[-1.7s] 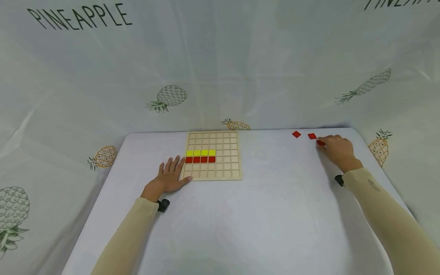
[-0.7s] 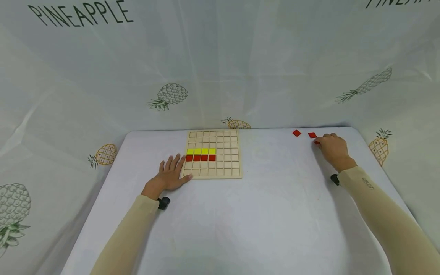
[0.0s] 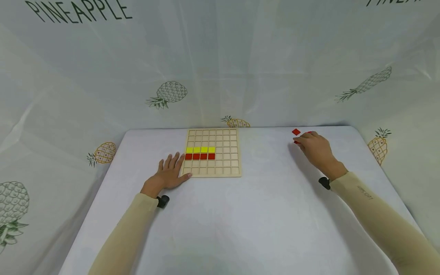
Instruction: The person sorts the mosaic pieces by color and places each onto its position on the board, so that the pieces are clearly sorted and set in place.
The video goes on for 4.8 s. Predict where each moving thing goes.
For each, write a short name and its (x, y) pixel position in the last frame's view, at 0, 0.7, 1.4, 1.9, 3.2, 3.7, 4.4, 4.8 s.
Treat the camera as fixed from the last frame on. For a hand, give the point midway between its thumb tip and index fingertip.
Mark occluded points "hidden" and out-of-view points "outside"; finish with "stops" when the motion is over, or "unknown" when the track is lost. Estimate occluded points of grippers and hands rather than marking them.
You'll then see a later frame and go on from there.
red square mosaic tile: (296, 142) (249, 151) (222, 154) (217, 155) stops
right hand: (301, 144) (252, 152) (222, 156) (217, 157) (222, 161) (245, 153) (297, 148) (316, 146)

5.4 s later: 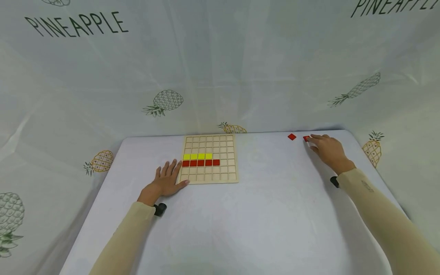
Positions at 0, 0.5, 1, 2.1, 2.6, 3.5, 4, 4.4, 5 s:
red square mosaic tile: (307, 138) (306, 139) (305, 140) (297, 144) (270, 147) (222, 160) stops
right hand: (314, 145) (311, 142) (310, 142) (303, 146) (275, 147) (224, 161) (223, 163) (225, 166) (227, 167)

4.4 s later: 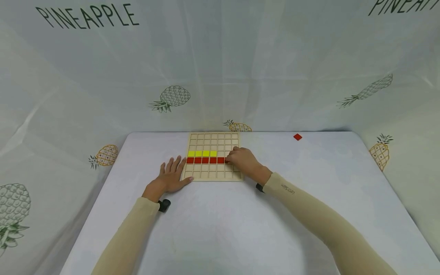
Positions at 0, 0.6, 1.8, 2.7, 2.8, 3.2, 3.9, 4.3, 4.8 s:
red square mosaic tile: (298, 137) (298, 137) (298, 137) (297, 137) (297, 137) (295, 139) (286, 142) (270, 146) (246, 156)
right hand: (230, 164) (232, 166) (294, 145) (300, 140) (300, 140) (298, 140) (291, 143) (274, 147) (249, 158)

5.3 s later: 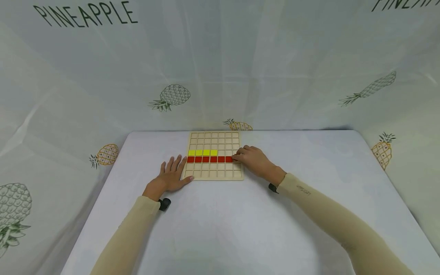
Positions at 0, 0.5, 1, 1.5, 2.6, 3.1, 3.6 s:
right hand: (237, 161) (237, 161) (237, 162) (241, 162) (243, 165) (261, 165) (283, 165)

